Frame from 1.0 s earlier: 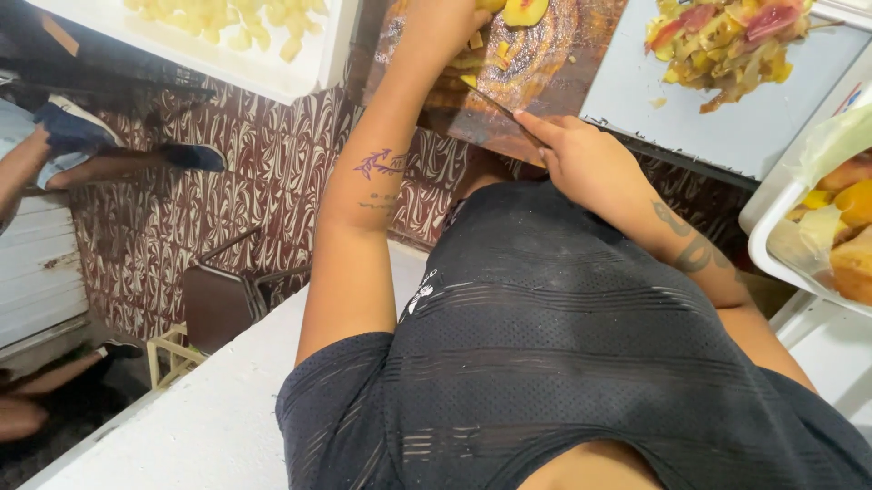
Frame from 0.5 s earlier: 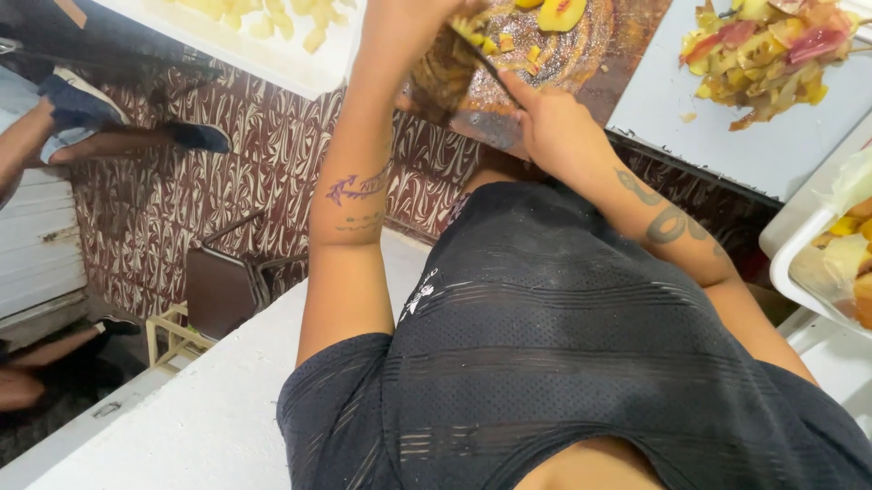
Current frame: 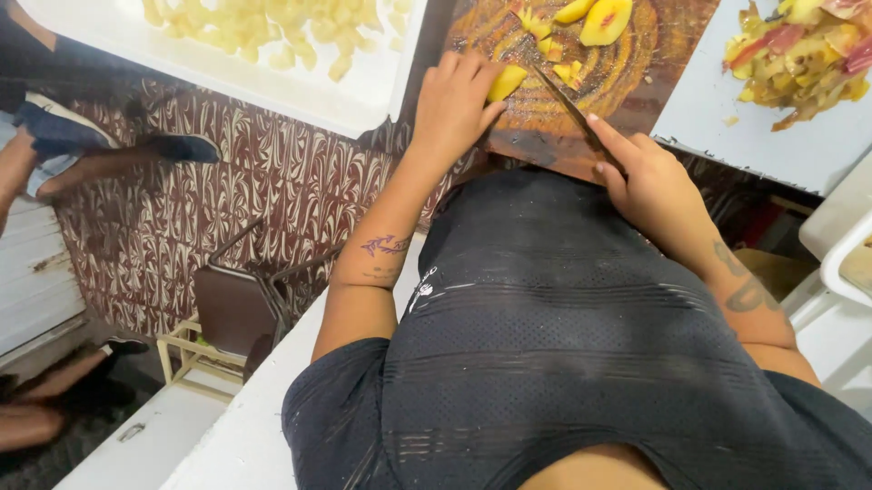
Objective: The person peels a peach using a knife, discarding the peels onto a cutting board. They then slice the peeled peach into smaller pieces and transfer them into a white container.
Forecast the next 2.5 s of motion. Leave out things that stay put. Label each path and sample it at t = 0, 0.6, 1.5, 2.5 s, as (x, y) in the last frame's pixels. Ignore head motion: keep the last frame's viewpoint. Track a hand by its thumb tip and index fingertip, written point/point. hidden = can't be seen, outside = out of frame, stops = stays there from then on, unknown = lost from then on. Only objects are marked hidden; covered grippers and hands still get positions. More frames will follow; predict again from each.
small kitchen knife: (575, 112) (540, 118) (534, 111) (574, 124)
left hand: (504, 108)/(500, 69) (505, 56)/(507, 48) (488, 62)/(526, 38) (513, 84)/(516, 64)
right hand: (600, 169)/(591, 118) (579, 165)/(554, 129) (566, 155)/(545, 109) (615, 181)/(591, 128)

